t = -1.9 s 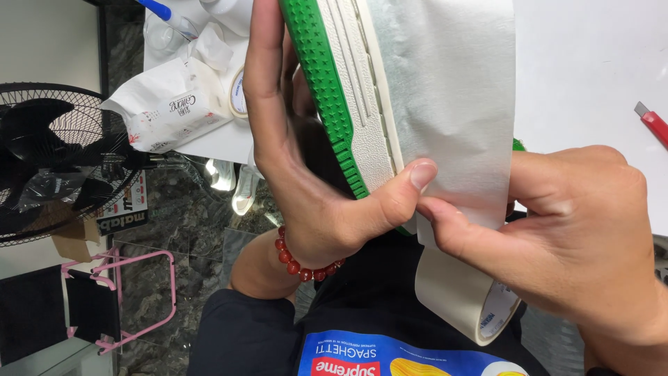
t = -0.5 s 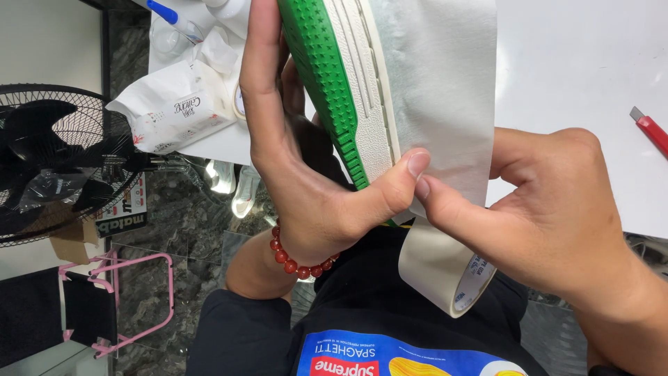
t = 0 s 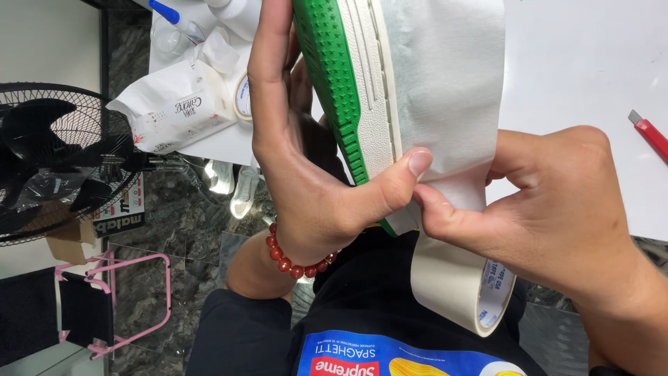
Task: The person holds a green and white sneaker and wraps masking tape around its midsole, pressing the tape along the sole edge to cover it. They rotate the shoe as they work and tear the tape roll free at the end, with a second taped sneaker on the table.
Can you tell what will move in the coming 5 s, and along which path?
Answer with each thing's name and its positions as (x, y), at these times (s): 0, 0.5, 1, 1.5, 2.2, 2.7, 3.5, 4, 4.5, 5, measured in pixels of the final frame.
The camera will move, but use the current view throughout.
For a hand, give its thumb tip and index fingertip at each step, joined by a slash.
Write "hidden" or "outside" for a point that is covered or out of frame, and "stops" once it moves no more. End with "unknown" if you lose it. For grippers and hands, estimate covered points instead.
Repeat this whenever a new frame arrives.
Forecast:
green and white sneaker: (395, 99) (404, 100) (392, 103) (395, 98) (398, 103) (397, 102) (387, 87) (375, 59) (381, 37) (385, 43)
wide masking tape roll: (463, 284) (444, 280) (439, 298) (438, 265) (470, 279) (475, 272) (441, 240) (419, 210) (412, 209) (417, 205)
left hand: (417, 158)/(288, 32) (421, 156)/(310, 29) (400, 151)/(302, 9) (418, 144)/(307, 20) (413, 149)/(303, 21) (415, 134)/(318, 37) (408, 97)/(325, 5) (391, 88)/outside (397, 111)/outside (399, 104)/outside
right hand: (424, 197)/(428, 153) (430, 189)/(433, 148) (418, 210)/(439, 182) (428, 186)/(418, 157) (421, 198)/(420, 149) (421, 191)/(417, 146) (416, 166)/(414, 131) (404, 144)/(405, 111) (405, 145)/(402, 114) (407, 134)/(404, 104)

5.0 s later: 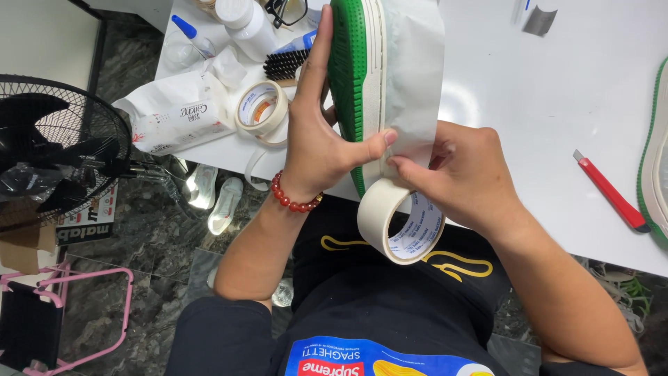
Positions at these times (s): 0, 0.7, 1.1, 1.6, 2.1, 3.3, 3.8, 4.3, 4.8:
green and white sneaker: (384, 84) (377, 94) (347, 82) (326, 74) (308, 176) (196, 264) (228, 240) (221, 181) (200, 124)
wide masking tape roll: (401, 221) (422, 226) (402, 217) (374, 224) (350, 267) (273, 326) (280, 319) (293, 273) (318, 227)
left hand: (392, 134)/(326, 15) (394, 130)/(321, 8) (370, 118)/(274, 13) (348, 144)/(233, 32) (345, 219)/(223, 143) (270, 283)/(151, 237) (278, 276)/(166, 225) (231, 217)/(150, 144) (227, 147)/(98, 94)
right hand: (396, 160)/(395, 134) (391, 163)/(384, 147) (369, 155)/(371, 137) (361, 168)/(361, 141) (335, 149)/(341, 63) (222, 323)/(184, 249) (244, 248)/(215, 183) (317, 299)/(308, 227) (326, 265)/(331, 250)

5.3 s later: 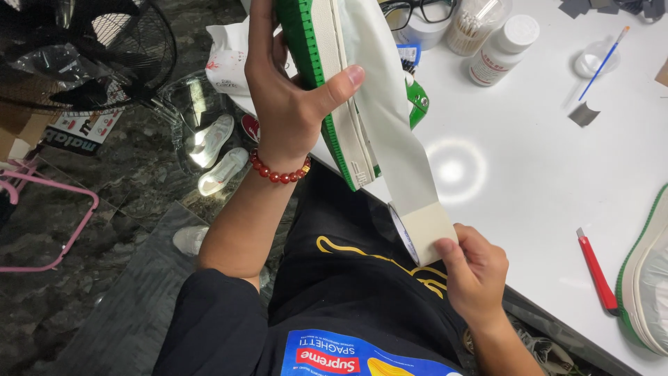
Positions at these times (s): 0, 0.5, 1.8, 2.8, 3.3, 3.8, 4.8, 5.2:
green and white sneaker: (350, 78) (428, 73) (449, 86) (430, 90) (455, 93) (492, 78) (522, 78) (511, 94)
wide masking tape roll: (423, 232) (459, 192) (485, 223) (476, 215) (495, 209) (516, 203) (498, 193) (478, 205)
left hand: (358, 75)/outside (432, 93)/outside (453, 114)/(389, 7) (437, 114)/(364, 24) (446, 183)/(374, 53) (477, 103)/(428, 9) (538, 56)/(504, 18) (508, 123)/(499, 39)
right hand: (439, 241)/(436, 241) (464, 204)/(485, 179) (458, 156)/(489, 167) (437, 161)/(487, 130) (453, 147)/(556, 69) (473, 138)/(566, 64) (510, 128)/(529, 112) (500, 138)/(508, 119)

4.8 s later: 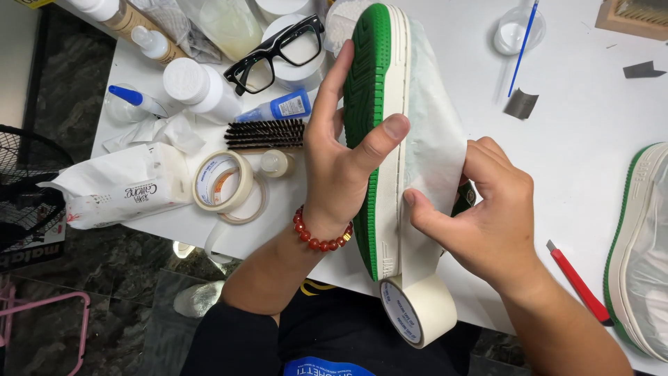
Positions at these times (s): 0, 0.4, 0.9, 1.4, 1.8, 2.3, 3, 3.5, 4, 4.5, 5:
green and white sneaker: (402, 136) (397, 159) (377, 237) (392, 331) (392, 350) (384, 339) (375, 340) (365, 328) (361, 316) (371, 332) (374, 341)
wide masking tape roll: (417, 309) (401, 326) outside outside outside outside outside outside outside outside outside
left hand: (397, 127)/(350, 54) (404, 205)/(349, 101) (394, 296)/(293, 169) outside/(271, 238) outside/(275, 242) outside/(267, 261) outside/(275, 246) outside/(277, 245) outside/(271, 258) outside/(259, 249) outside/(253, 245)
right hand: (414, 198)/(432, 166) (408, 213)/(411, 182) (408, 302)/(424, 289) outside/(439, 362) outside outside/(447, 367) outside outside outside outside/(445, 372) outside

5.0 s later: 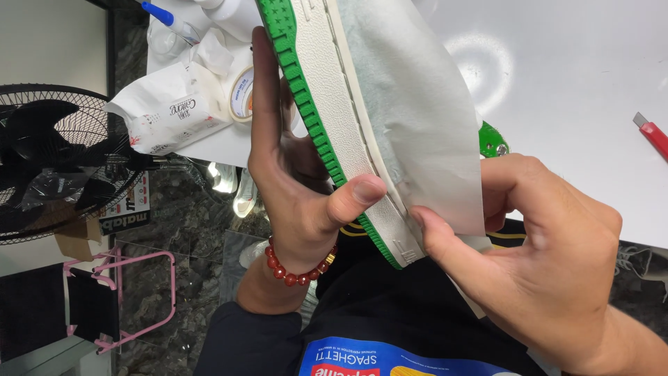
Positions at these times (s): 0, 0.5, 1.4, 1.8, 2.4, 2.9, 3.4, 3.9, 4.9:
green and white sneaker: (384, 120) (389, 120) (398, 126) (398, 130) (412, 132) (398, 126) (388, 127) (383, 128) (378, 120)
wide masking tape roll: (472, 298) (467, 274) (470, 260) (469, 260) (479, 255) (493, 223) (494, 232) (483, 261) (486, 274)
left hand: (375, 179)/(266, 41) (375, 166)/(260, 48) (402, 166)/(270, 58) (394, 155)/(273, 49) (411, 136)/(330, 45) (386, 155)/(275, 61) (368, 156)/(255, 55) (358, 149)/(258, 52) (348, 138)/(250, 60)
right hand: (420, 211)/(460, 183) (439, 197)/(471, 189) (442, 191)/(480, 185) (439, 192)/(496, 171) (444, 158)/(457, 136) (428, 183)/(502, 144) (429, 192)/(478, 162) (429, 196)/(501, 142) (438, 203)/(491, 180)

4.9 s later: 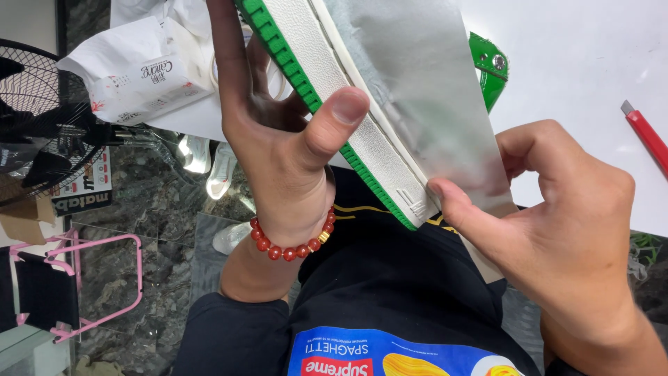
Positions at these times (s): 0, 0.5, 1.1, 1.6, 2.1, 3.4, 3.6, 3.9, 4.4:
green and white sneaker: (381, 89) (374, 88) (398, 83) (374, 60) (374, 62) (392, 80) (390, 79) (388, 73) (373, 76)
wide masking tape roll: (486, 256) (488, 253) (501, 250) (471, 226) (489, 253) (471, 271) (467, 265) (441, 260) (460, 264)
left hand: (352, 104)/(234, 14) (337, 89)/outside (398, 123)/(272, 10) (412, 132)/(229, 7) (407, 124)/outside (400, 143)/(260, 2) (406, 160)/(269, 25) (396, 164)/(276, 19) (387, 149)/outside
right hand: (438, 183)/(494, 158) (442, 189)/(494, 121) (459, 183)/(482, 114) (446, 197)/(478, 151) (457, 210)/(445, 175) (448, 199)/(454, 188) (454, 188)/(459, 181) (440, 187)/(450, 180) (441, 201)/(442, 178)

